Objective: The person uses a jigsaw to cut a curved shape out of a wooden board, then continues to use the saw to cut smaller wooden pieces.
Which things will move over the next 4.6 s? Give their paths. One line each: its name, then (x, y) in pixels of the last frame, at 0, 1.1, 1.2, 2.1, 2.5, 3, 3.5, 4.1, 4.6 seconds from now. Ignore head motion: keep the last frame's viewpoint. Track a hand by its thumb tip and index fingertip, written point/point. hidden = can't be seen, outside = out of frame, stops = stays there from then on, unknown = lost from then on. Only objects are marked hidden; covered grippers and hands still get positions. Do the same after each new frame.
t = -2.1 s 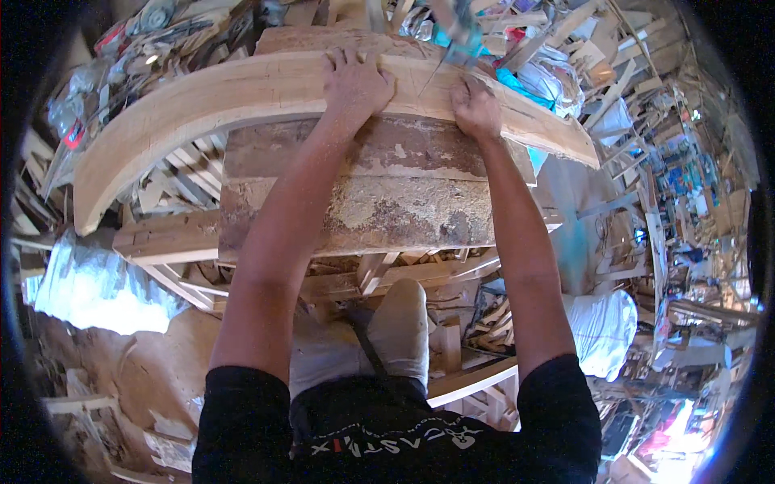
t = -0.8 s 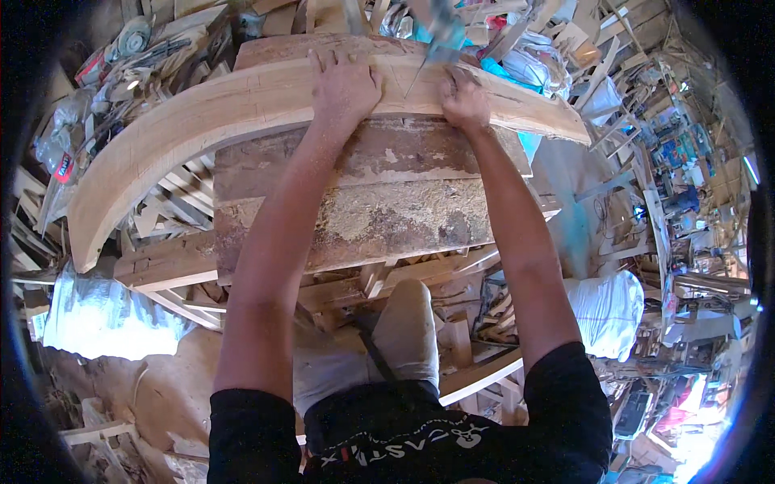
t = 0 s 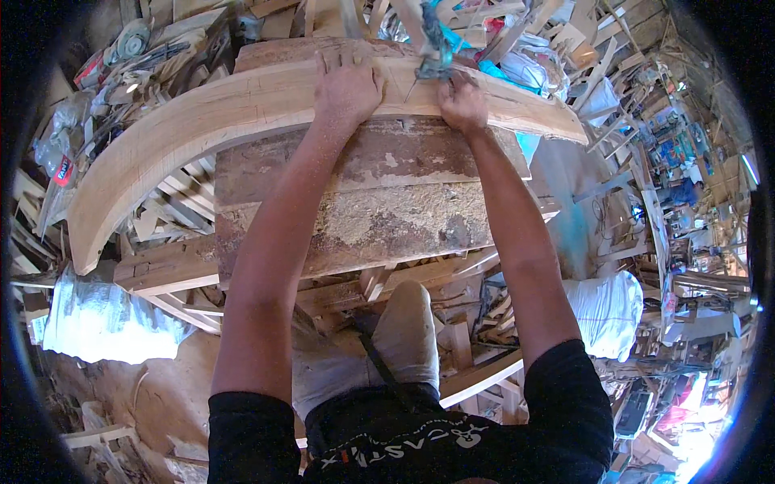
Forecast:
curved wooden board: (279, 97) (294, 89) (295, 87) (256, 96) (264, 91) (260, 94) (232, 98) (192, 108) (183, 101)
wooden offcut plank: hidden hidden hidden hidden hidden hidden (507, 101) (499, 120) (587, 318)
left hand: (380, 74)/(365, 50) (381, 77)/(379, 62) (388, 77)/(386, 63) (396, 82)/(398, 70) (388, 76)/(391, 65) (384, 77)/(389, 64) (371, 76)/(374, 64) (331, 74)/(322, 48) (332, 55)/(318, 32)
right hand: (439, 84)/(446, 66) (438, 83)/(444, 66) (445, 85)/(449, 69) (442, 84)/(446, 73) (434, 77)/(442, 66) (427, 83)/(434, 68) (470, 79)/(488, 73) (562, 147)/(558, 150) (603, 357)/(600, 352)

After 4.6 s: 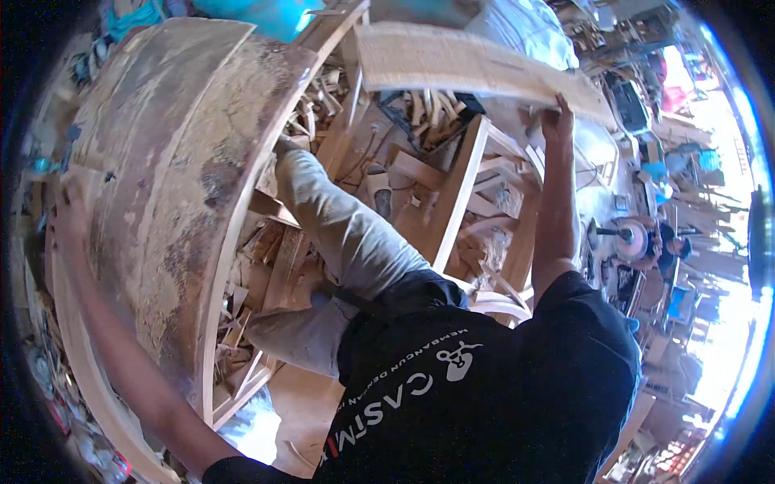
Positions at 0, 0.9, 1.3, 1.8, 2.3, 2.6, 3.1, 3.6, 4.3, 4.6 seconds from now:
curved wooden board: (75, 339) (82, 326) (79, 333) (76, 332) (84, 334) (83, 330) (99, 341) (117, 345) (142, 273) (150, 227)
wooden offcut plank: (490, 69) (466, 200) (426, 178) (415, 194) stops
left hand: (72, 181)/(54, 184) (76, 185)/(65, 179) (73, 186)/(59, 183) (78, 194)/(65, 187) (68, 206)/(58, 219) (59, 227)/(52, 236) (82, 231)/(73, 241) (103, 245)/(91, 251) (103, 388)/(89, 390) (115, 381)/(105, 368)
right hand: (558, 90)/(551, 85) (480, 204)/(477, 207) (442, 188)/(437, 189) (423, 177)/(419, 179) (341, 108)/(331, 104) (333, 124)/(323, 117) (259, 153)/(247, 142) (187, 230)/(149, 188) (304, 72)/(290, 52) (231, 151)/(211, 121)

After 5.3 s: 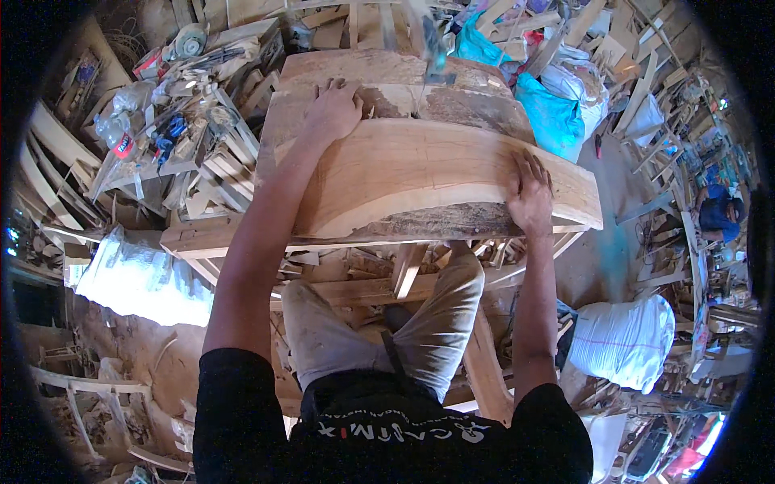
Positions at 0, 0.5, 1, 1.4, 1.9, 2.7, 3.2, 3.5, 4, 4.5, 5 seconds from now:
curved wooden board: (430, 163) (431, 150) (427, 146) (426, 144) (427, 144) (426, 142) stops
left hand: (357, 98)/(353, 82) (358, 92)/(352, 83) (363, 88)/(347, 78) stops
right hand: (513, 174)/(519, 154) (501, 158)/(509, 139) (503, 152)/(508, 132) (501, 149)/(508, 129) (502, 147)/(508, 128) (507, 147)/(509, 125) (507, 146)/(507, 123) (504, 145)/(506, 123) (504, 142)/(506, 122) (492, 140)/(502, 119) (502, 136)/(506, 118)

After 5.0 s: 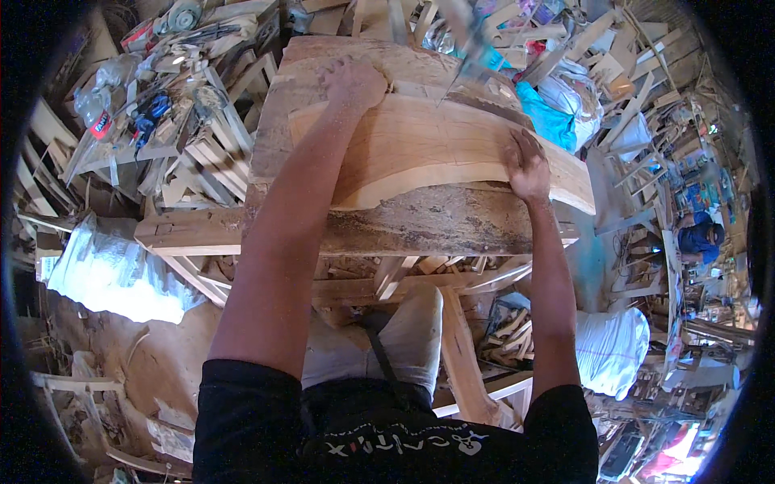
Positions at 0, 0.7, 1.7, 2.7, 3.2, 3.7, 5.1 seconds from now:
curved wooden board: (434, 142) (431, 140) (429, 137) (428, 130) (430, 133) (433, 133) (436, 125)
left hand: (371, 75)/(359, 67) (370, 75)/(358, 65) (371, 71)/(355, 61) (366, 68)/(354, 63) (371, 70)/(353, 59) (373, 68)/(358, 54) (328, 77)/(322, 72)
right hand: (511, 148)/(516, 130) (510, 146)/(515, 130) (508, 143)/(514, 125) (503, 134)/(509, 116) (511, 140)/(515, 122) (508, 139)/(512, 121) (490, 132)/(502, 112)

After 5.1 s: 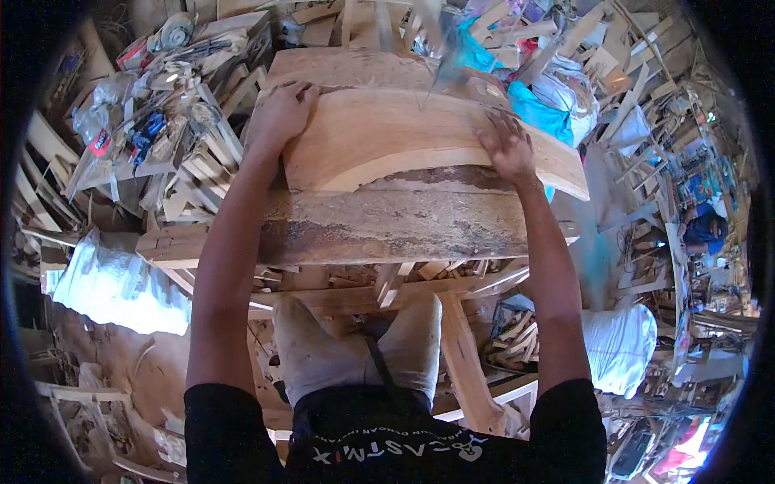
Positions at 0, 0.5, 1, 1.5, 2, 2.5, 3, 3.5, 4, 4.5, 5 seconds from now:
curved wooden board: (424, 131) (422, 127) (423, 126) (425, 123) (424, 121) (426, 121) (423, 118) stops
left hand: (314, 89)/(309, 85) (312, 86)/(308, 82) (311, 83)/(306, 79) (315, 81)/(309, 76) (316, 79)/(307, 76) (319, 75)/(312, 70) (311, 72)/(307, 63) (318, 71)/(310, 63) (310, 68)/(307, 60) (315, 73)/(311, 68) (307, 72)/(301, 70)

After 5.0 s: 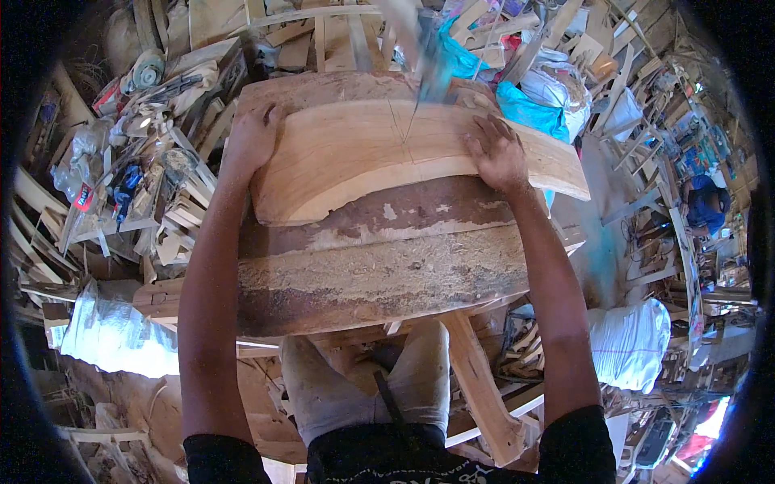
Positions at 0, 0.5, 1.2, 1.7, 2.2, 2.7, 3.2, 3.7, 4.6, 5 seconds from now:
curved wooden board: (406, 142) (406, 139) (409, 135) (409, 131) (410, 129) (408, 131) (409, 129) (409, 128) (417, 126) (406, 124)
left hand: (275, 108)/(270, 105) (275, 106)/(271, 100) (277, 102)/(272, 100) (277, 101)/(273, 99) (276, 99)/(273, 96) (278, 100)/(275, 95) (275, 97)/(272, 93) (272, 96)/(271, 92) (341, 113)/(328, 92) (374, 134)/(362, 109)
right hand: (470, 139)/(482, 119) (471, 134)/(482, 116) (471, 129)/(478, 113) (472, 127)/(479, 112) (471, 126)/(476, 110) (471, 125)/(475, 110) (473, 123)/(477, 108) (469, 123)/(474, 104) (470, 126)/(478, 104) (444, 121)/(455, 96)

